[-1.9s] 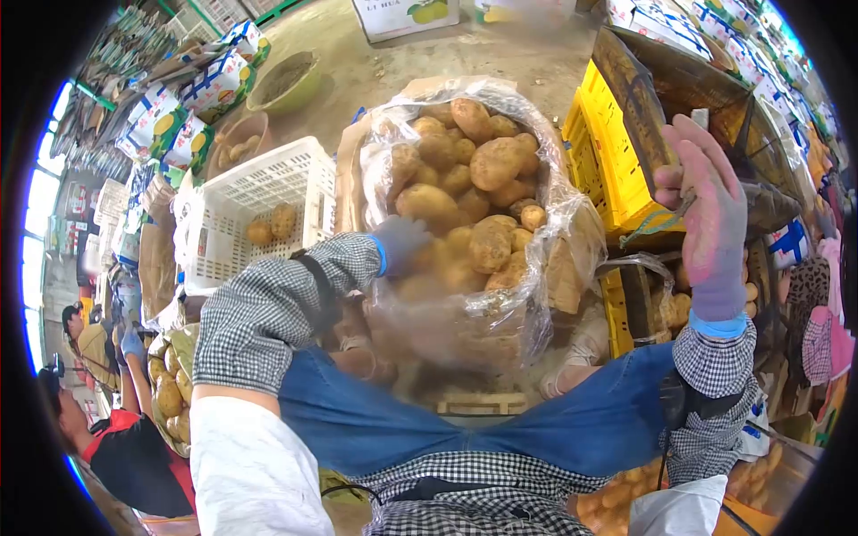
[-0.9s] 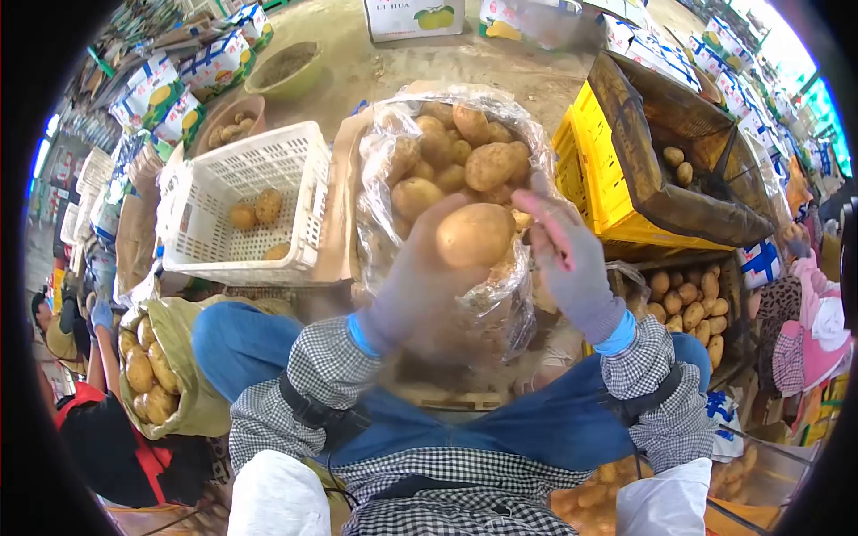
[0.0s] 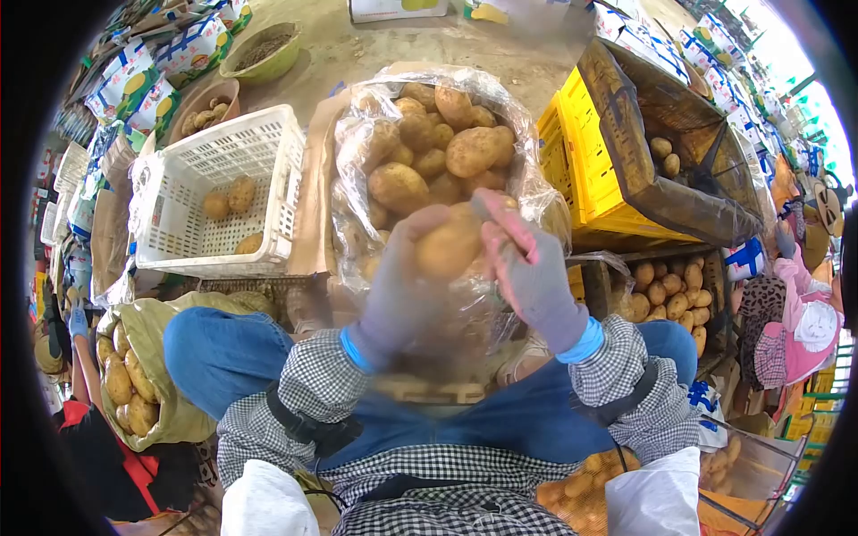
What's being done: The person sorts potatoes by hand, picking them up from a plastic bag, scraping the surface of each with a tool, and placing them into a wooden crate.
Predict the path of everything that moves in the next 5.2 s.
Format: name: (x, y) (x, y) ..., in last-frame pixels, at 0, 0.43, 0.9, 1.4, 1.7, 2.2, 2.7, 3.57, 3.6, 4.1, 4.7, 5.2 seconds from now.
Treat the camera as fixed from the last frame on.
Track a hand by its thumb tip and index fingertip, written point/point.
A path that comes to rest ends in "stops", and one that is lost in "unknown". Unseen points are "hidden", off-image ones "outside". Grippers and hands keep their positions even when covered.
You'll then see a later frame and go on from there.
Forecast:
small metal scraper knife: (485, 214) (493, 206) (508, 188) (507, 200) (506, 208) (504, 220) (493, 217) (572, 198) (575, 197) (613, 189) (668, 185) (507, 217)
smooth oval potato: (449, 244) (452, 247) (451, 244) (449, 243) (447, 251) (447, 242) (465, 261) (474, 264) (473, 264) (630, 126) hidden hidden
left hand: (452, 287)/(443, 212) (459, 290)/(442, 212) (461, 285)/(438, 211) (452, 287)/(435, 219) (458, 294)/(436, 218) (452, 264)/(446, 215) (478, 296)/(475, 233) (468, 301)/(462, 232) (469, 301)/(464, 235) (422, 262)/(420, 228) (431, 260)/(432, 243) (436, 254)/(455, 218)
right hand: (491, 240)/(480, 196) (489, 227)/(475, 207) (503, 221)/(505, 176) (467, 272)/(447, 241) (490, 254)/(476, 210) (509, 225)/(496, 201) (495, 233)/(476, 233) (510, 228)/(465, 223) (510, 230)/(466, 223) (660, 115)/(635, 108) (698, 142)/(679, 129) (512, 246)/(508, 199)

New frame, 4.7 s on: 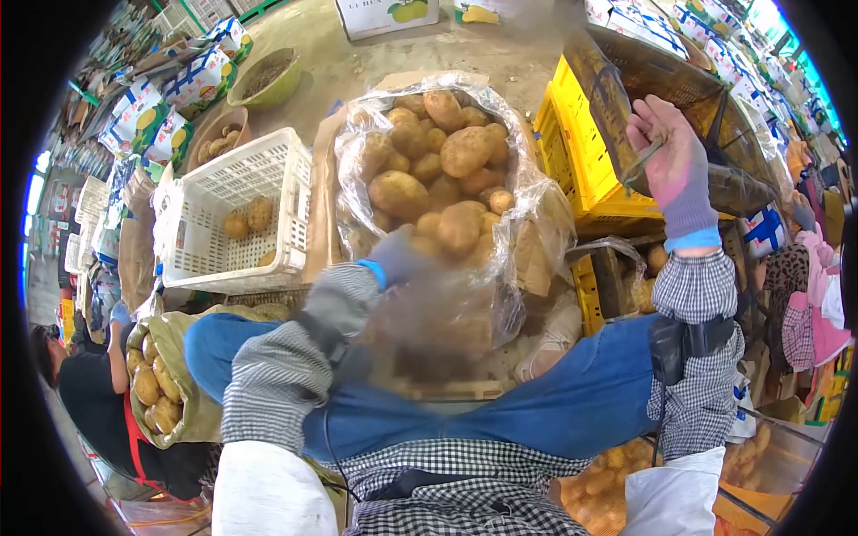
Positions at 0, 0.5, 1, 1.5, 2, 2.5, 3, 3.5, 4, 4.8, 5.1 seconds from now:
small metal scraper knife: (648, 154) (476, 205) (442, 209) (453, 203) (463, 198) (478, 185) (492, 173) (454, 196) (460, 197) (733, 328) (765, 351)
large oblong potato with a nicked end: hidden (428, 238) (433, 251) (433, 252) (417, 231) (399, 232) (411, 229) (428, 244) (438, 251) (756, 257) (749, 355)
left hand: (434, 259)/(435, 244) (402, 245)/(429, 213) (435, 288)/(421, 213) (438, 281)/(406, 214) (387, 236)/(413, 203) (377, 235)/(421, 212) (366, 226)/(416, 219) (432, 296)/(415, 237) (434, 286)/(422, 231) (392, 233)/(402, 220) (393, 223)/(399, 211)
right hand: (670, 103)/(652, 94) (482, 233)/(476, 189) (446, 242)/(442, 211) (469, 224)/(439, 231) (473, 231)/(465, 185) (435, 266)/(419, 235) (472, 215)/(474, 177) (444, 247)/(453, 206) (442, 265)/(460, 207) (783, 274)/(749, 224) (760, 363)/(754, 354)

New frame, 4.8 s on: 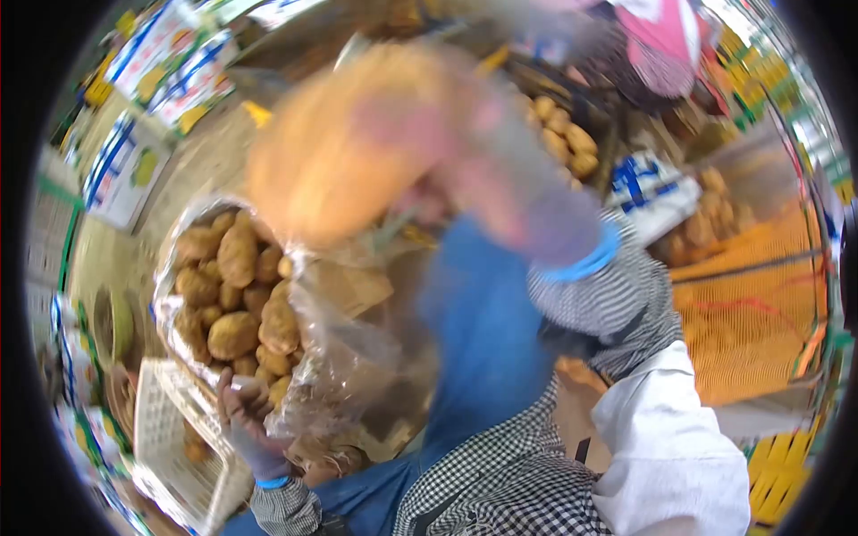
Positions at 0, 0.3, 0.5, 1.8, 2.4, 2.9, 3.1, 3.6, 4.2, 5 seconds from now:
small metal scraper knife: (540, 167) (618, 137) hidden hidden hidden hidden hidden hidden hidden hidden
large oblong potato with a nicked end: (351, 145) (603, 157) (574, 229) hidden hidden hidden hidden hidden hidden hidden
long potato with dark patches: hidden hidden hidden hidden hidden (238, 352) (235, 371) (230, 384) (240, 378) (249, 385)
left hand: (224, 393)/(227, 372) (225, 381)/(226, 363) (220, 367)/(219, 350) (248, 379)/(234, 353) (235, 372)/(224, 359) (216, 370)/(239, 336) (217, 405)/(234, 355) (234, 411)/(217, 368) (223, 390)/(236, 362) (232, 397)/(243, 366)
right hand: (359, 127)/(345, 107) (622, 155)/(610, 150) (577, 241)/(589, 213) (538, 226)/(533, 213) (295, 208)/(271, 157) (277, 297)/(254, 273) (264, 319)/(241, 292) (227, 372)/(221, 354) (278, 393)/(235, 394) (247, 362)/(225, 344)

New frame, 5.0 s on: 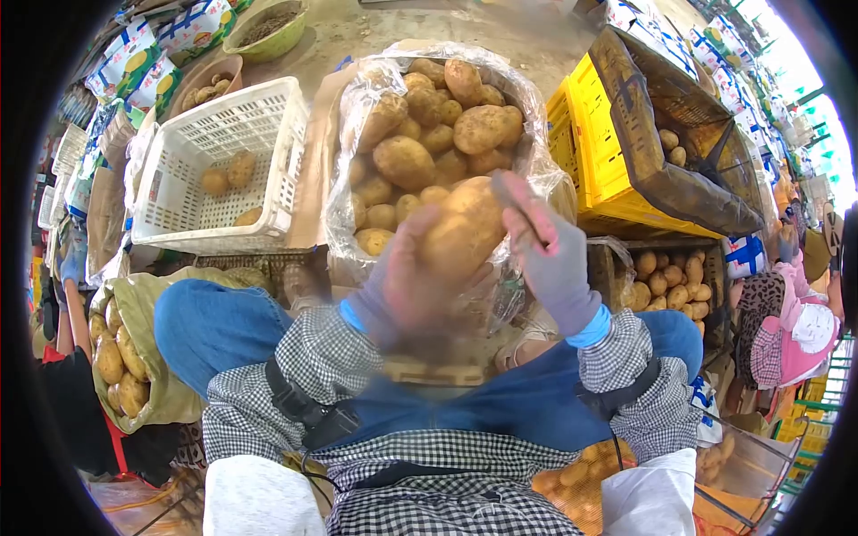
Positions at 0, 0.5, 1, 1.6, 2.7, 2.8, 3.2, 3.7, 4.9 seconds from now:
long potato with dark patches: (463, 230) (459, 230) (455, 219) (440, 223) (457, 234) (457, 236) (450, 213) (512, 202) (499, 228)
left hand: (441, 219)/(466, 210) (463, 253)/(455, 214) (425, 203)/(474, 205) (413, 209)/(456, 206) (430, 212)/(460, 201) (453, 230)/(482, 219) (411, 196)/(457, 190) (476, 264)/(462, 169) (465, 232)/(467, 187)
right hand: (505, 222)/(503, 186) (489, 236)/(479, 197) (464, 261)/(447, 229) (462, 267)/(449, 229) (494, 224)/(491, 190) (488, 239)/(481, 201) (536, 209)/(522, 191) (553, 232)/(525, 178) (519, 283)/(529, 186)

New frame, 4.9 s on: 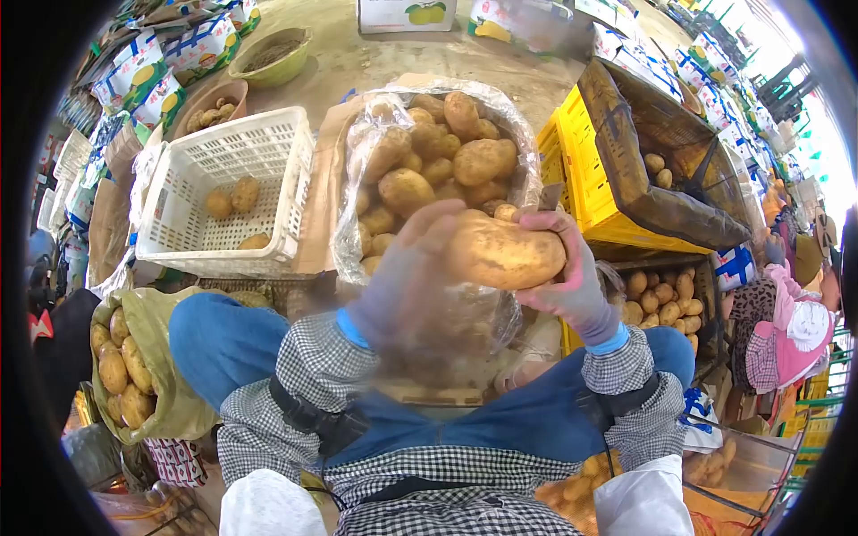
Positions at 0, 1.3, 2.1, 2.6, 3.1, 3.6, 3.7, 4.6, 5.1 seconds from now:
small metal scraper knife: hidden hidden hidden hidden hidden (669, 362) (674, 365) (652, 288) (661, 295)
long potato with dark patches: (501, 251) (563, 241) (704, 358) (670, 374) (667, 328) (650, 357) (655, 362) (628, 292) (628, 291)
left hand: (472, 254)/(472, 216) (379, 181)/(395, 184) (401, 268)/(391, 254) (387, 261)/(390, 254) (389, 258)/(384, 244) (629, 327)/(640, 315) (620, 327)/(626, 314) (595, 272)/(604, 262) (533, 272)/(542, 260)
right hand: (520, 297)/(526, 213) (611, 230)/(579, 225) (716, 356)/(710, 359) (673, 376)/(683, 377) (671, 333)/(680, 332) (656, 361)/(660, 362) (660, 367)/(665, 366) (631, 303)/(645, 292) (627, 320)/(647, 299)

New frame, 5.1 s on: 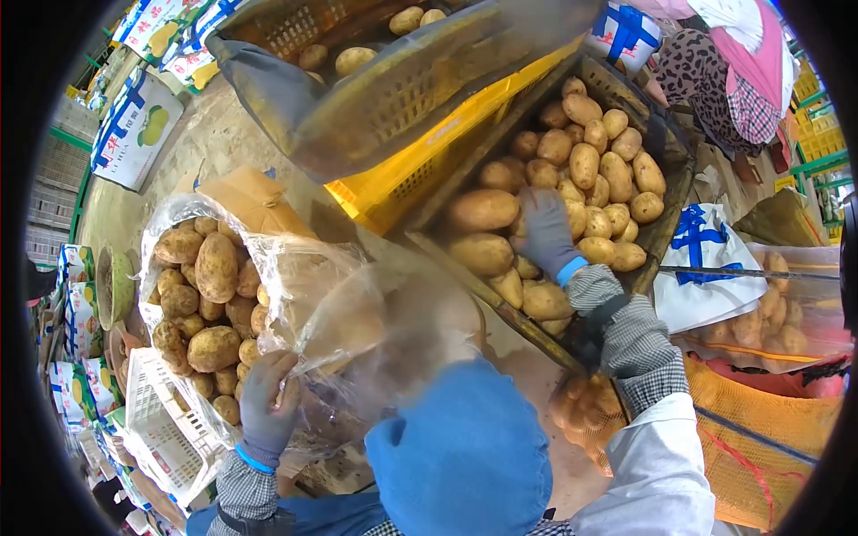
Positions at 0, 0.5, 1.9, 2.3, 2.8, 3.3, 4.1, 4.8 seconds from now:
small metal scraper knife: (536, 175) (559, 172) hidden (154, 419) (198, 427) (193, 436) (187, 434) (200, 407)
left hand: (288, 382)/(287, 359) (268, 391)/(265, 370) (271, 399)/(261, 381) (256, 445)/(257, 422) (189, 471)/(197, 426) (202, 481)/(187, 437) (228, 475)/(187, 432) (189, 481)/(185, 438)
right hand: (520, 236)/(525, 190) (542, 202)/(549, 178) unknown

